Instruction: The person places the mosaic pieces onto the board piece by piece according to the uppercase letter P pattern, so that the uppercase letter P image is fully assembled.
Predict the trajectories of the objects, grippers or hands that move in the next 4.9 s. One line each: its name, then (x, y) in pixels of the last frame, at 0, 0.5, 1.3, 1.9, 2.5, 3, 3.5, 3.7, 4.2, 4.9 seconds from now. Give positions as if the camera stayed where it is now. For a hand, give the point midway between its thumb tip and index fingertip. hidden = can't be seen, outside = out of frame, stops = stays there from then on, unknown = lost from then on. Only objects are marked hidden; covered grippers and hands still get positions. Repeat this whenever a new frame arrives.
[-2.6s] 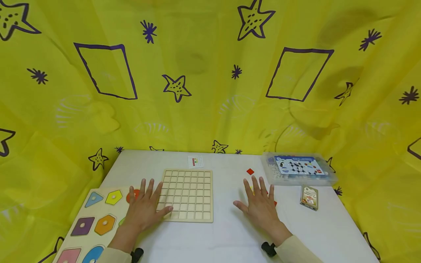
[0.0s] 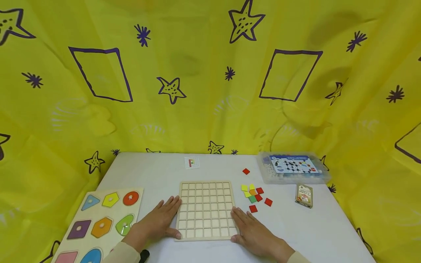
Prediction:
yellow square tile: (247, 194) (247, 194) (247, 194) (245, 196) (242, 197) (240, 192) (230, 183) (226, 182) (220, 183) (213, 190)
right hand: (234, 228) (234, 227) (250, 193) (246, 198) (244, 199) (243, 193) (233, 184) (229, 182) (223, 183) (216, 191)

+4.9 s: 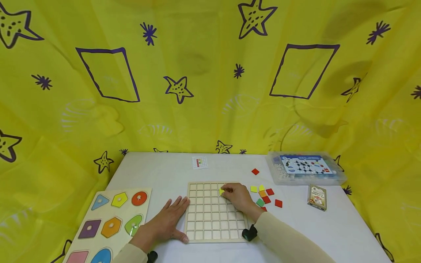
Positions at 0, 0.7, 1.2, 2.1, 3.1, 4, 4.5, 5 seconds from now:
right hand: (224, 192) (224, 194) (224, 192) (247, 181) (277, 187) (267, 195) stops

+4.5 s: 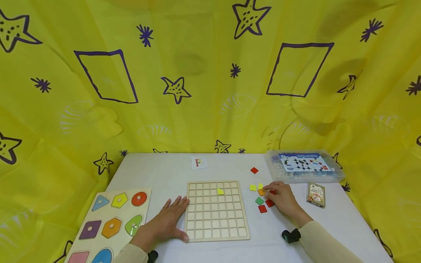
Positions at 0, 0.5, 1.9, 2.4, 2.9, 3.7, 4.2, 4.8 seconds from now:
orange square tile: (261, 192) (260, 191) (246, 179) (231, 178) (223, 180) (217, 184) (214, 189) (213, 192)
right hand: (268, 193) (265, 194) (251, 180) (236, 179) (227, 180) (221, 186) (218, 189) (217, 192)

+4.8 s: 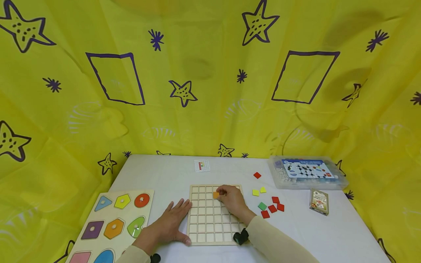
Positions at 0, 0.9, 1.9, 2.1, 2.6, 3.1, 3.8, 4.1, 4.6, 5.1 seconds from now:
right hand: (220, 196) (220, 195) (248, 186) (257, 188) (270, 193) (284, 201) (285, 208) (285, 208) (284, 209) (282, 201)

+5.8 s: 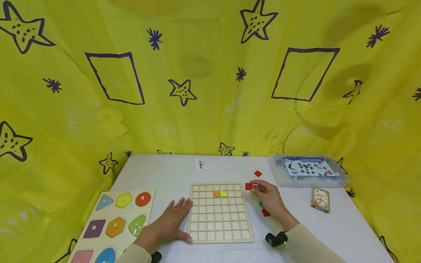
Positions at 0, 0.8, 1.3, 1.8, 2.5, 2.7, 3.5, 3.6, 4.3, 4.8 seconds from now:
red square tile: (249, 186) (221, 185) (214, 186) (211, 190) (210, 193) stops
right hand: (254, 187) (226, 185) (218, 187) (215, 191) (213, 195) (213, 195) (218, 186) (219, 186) (259, 192) (271, 209)

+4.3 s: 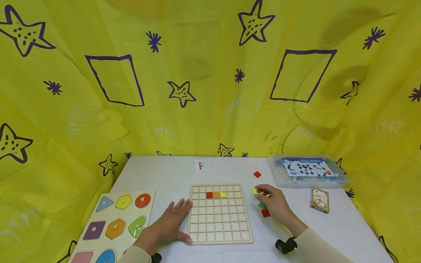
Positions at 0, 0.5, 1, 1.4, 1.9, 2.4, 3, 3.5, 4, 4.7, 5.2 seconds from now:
red square tile: (265, 213) (265, 213) (265, 214) (264, 212) (266, 205) (259, 197) (245, 191) (233, 190) (220, 193) (211, 199) (210, 201)
right hand: (259, 192) (271, 210) (269, 216) (268, 214) (270, 206) (264, 199) (250, 192) (237, 191) (225, 194) (215, 200) (213, 203)

